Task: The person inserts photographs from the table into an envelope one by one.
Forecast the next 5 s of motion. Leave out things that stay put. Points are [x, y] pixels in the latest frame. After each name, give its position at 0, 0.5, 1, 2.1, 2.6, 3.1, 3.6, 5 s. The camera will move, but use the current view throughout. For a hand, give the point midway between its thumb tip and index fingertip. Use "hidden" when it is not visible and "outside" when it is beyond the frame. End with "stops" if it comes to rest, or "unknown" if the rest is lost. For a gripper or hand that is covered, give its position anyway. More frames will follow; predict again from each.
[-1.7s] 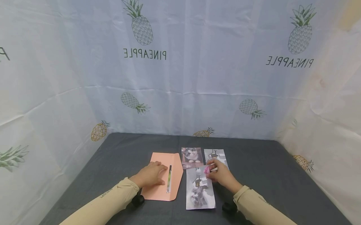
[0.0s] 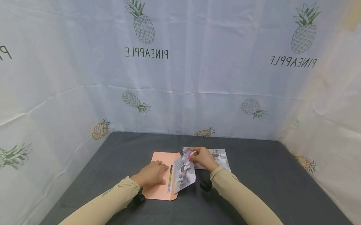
gray photo with pink corner: [184, 173] [183, 173] [183, 175] [183, 178] [182, 178] [179, 177] [177, 177] [174, 178]
right hand: [190, 156] [189, 157] [187, 159] [188, 166] [189, 174] [187, 173] [183, 173] [175, 177]

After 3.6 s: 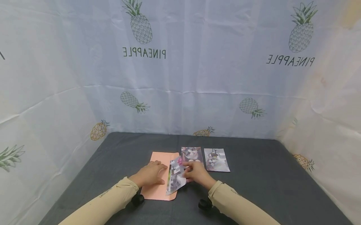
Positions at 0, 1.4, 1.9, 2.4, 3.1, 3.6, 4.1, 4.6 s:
right hand: [182, 173] [174, 178] [172, 178] [171, 178] [170, 179] [170, 179] [176, 168] [208, 154]

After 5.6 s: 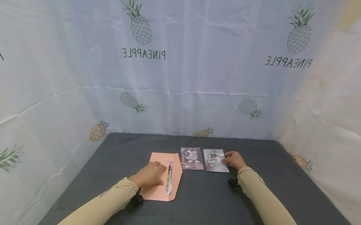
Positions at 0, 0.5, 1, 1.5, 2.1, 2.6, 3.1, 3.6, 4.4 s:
light gray cat photo: [215, 161] [215, 161] [215, 161] [216, 160] [214, 154] [201, 157] [190, 165] [186, 167] [184, 168]
right hand: [225, 161] [223, 162] [224, 161] [224, 159] [223, 153] [211, 156] [198, 161] [192, 162] [191, 164]

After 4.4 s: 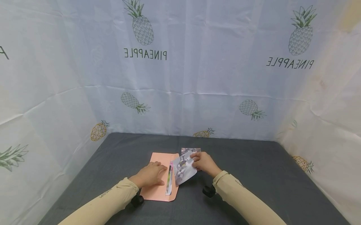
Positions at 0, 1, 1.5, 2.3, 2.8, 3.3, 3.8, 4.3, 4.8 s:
light gray cat photo: [184, 168] [182, 173] [183, 175] [180, 176] [178, 177] [176, 177] stops
right hand: [191, 164] [186, 169] [189, 170] [187, 175] [182, 177] [180, 177] [178, 178] [175, 179] [175, 180]

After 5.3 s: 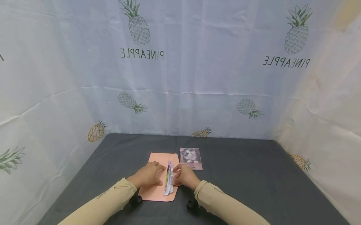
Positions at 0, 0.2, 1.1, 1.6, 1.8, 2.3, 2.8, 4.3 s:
right hand: [171, 181] [171, 181] [171, 182] [171, 182] [171, 179] [186, 161] [201, 155] [197, 154]

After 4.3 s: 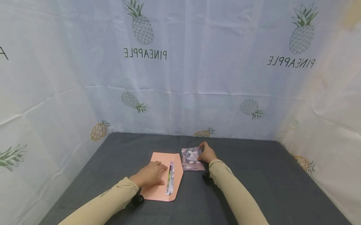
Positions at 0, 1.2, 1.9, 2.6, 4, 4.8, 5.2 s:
mauve cat photo: [192, 159] [198, 160] [188, 166] [185, 166] [181, 175] stops
right hand: [199, 154] [206, 151] [194, 156] [190, 155] [183, 165] [188, 174] [186, 176]

